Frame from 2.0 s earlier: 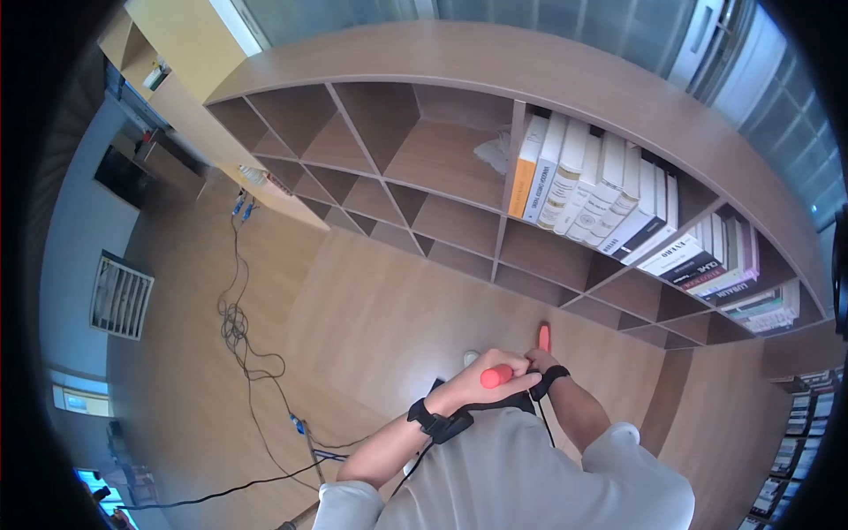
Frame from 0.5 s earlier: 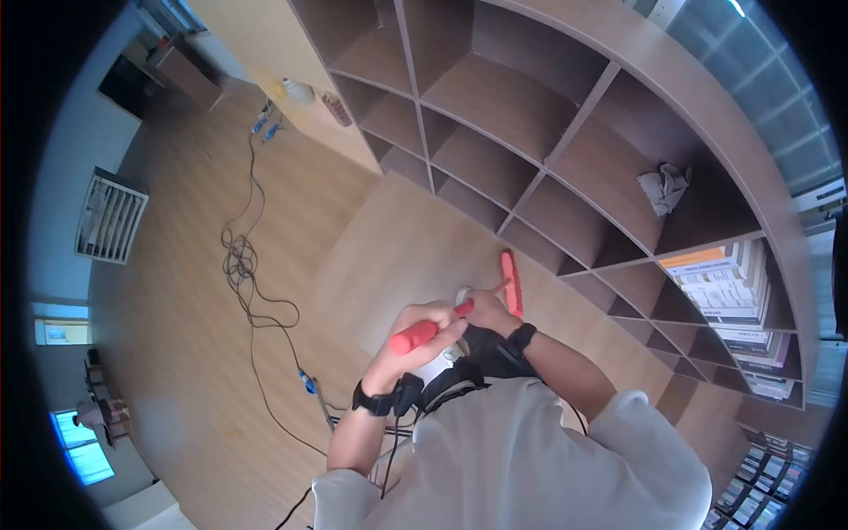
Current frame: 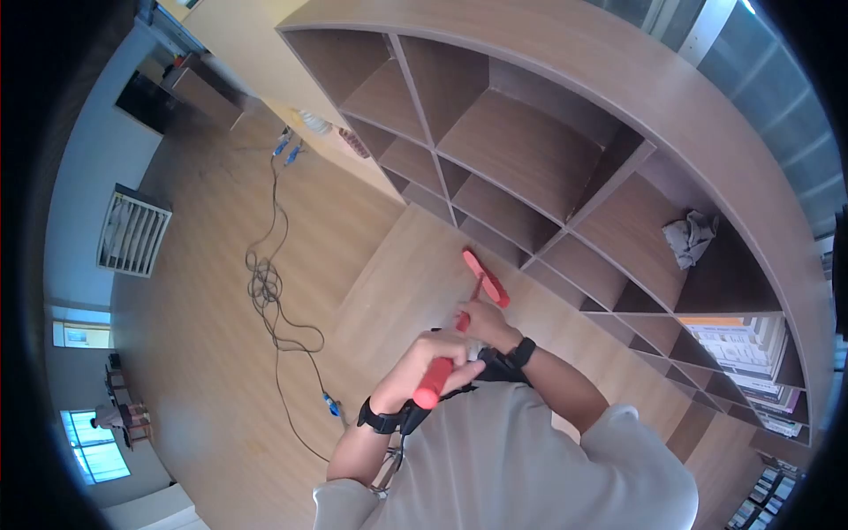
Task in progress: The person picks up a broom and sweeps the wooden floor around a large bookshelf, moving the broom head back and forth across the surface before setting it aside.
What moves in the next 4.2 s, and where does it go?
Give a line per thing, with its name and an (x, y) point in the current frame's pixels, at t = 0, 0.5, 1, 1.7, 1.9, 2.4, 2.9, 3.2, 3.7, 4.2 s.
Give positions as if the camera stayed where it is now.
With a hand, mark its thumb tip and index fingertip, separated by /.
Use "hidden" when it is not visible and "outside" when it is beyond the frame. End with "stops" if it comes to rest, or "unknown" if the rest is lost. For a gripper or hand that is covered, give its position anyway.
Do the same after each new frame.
red broom: (464, 321) (454, 280) (338, 233) (407, 327) (440, 361) (491, 475) (487, 520) (547, 508) (588, 443) (590, 505)
left hand: (474, 361)/(443, 366) (431, 292)/(404, 279) (299, 241)/(278, 236) (352, 339)/(336, 319) (366, 385)/(346, 366) (473, 509)/(464, 504) outside outside (565, 491)/(571, 477) (590, 478)/(600, 466)
right hand: (458, 326)/(460, 317) (460, 297)/(466, 292) (357, 257)/(360, 252) (407, 332)/(416, 330) (426, 345)/(434, 346) (491, 440)/(489, 444) (490, 486)/(486, 486) (546, 472)/(544, 475) (577, 425)/(579, 426) (591, 500)/(590, 497)

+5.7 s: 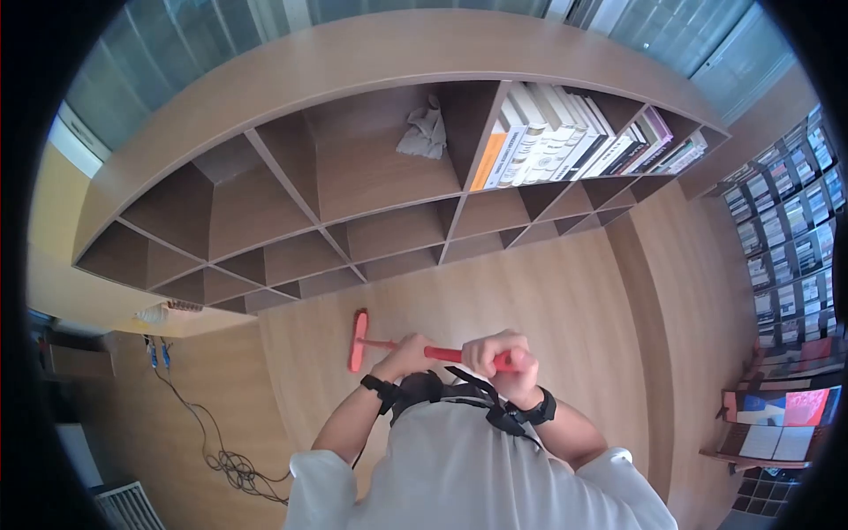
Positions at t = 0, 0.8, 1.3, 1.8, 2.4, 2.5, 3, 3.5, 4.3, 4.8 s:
red broom: (427, 351) (461, 333) (440, 348) (527, 363) (454, 422) (430, 429) (283, 434) (273, 391) (151, 368) (140, 330)
left hand: (443, 359)/(439, 359) (498, 361)/(493, 359) (468, 358)/(463, 355) (539, 375)/(532, 373) (469, 405)/(459, 408) (451, 409)/(443, 412) (328, 418)/(328, 418) (336, 378)/(334, 378) (151, 351)/(157, 364) (138, 317)/(140, 329)
right hand: (520, 353)/(498, 376) (620, 387)/(578, 401) (566, 343)/(539, 369) (649, 400)/(612, 415) (589, 461)/(557, 464) (555, 471)/(528, 471) (288, 451)/(316, 459) (240, 416)/(274, 432) (223, 302)/(228, 294) (320, 334)/(335, 347)

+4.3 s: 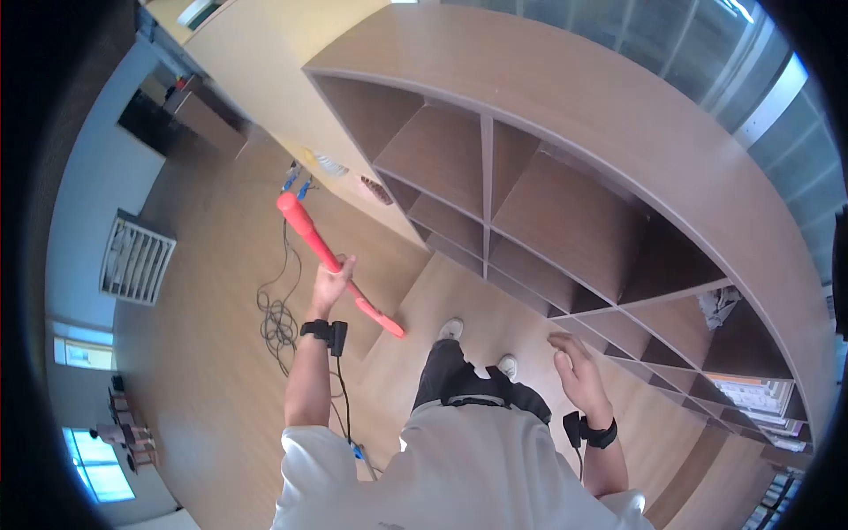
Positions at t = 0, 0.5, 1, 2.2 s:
red broom: (339, 273) (335, 198) (331, 189) (381, 206)
left hand: (356, 258)/(350, 274) (343, 183)/(335, 196) (332, 166)/(330, 177) (378, 192)/(375, 194)
right hand: (556, 357)/(554, 342) (548, 394)/(540, 404) (512, 446)/(497, 456) (488, 458)/(480, 463)

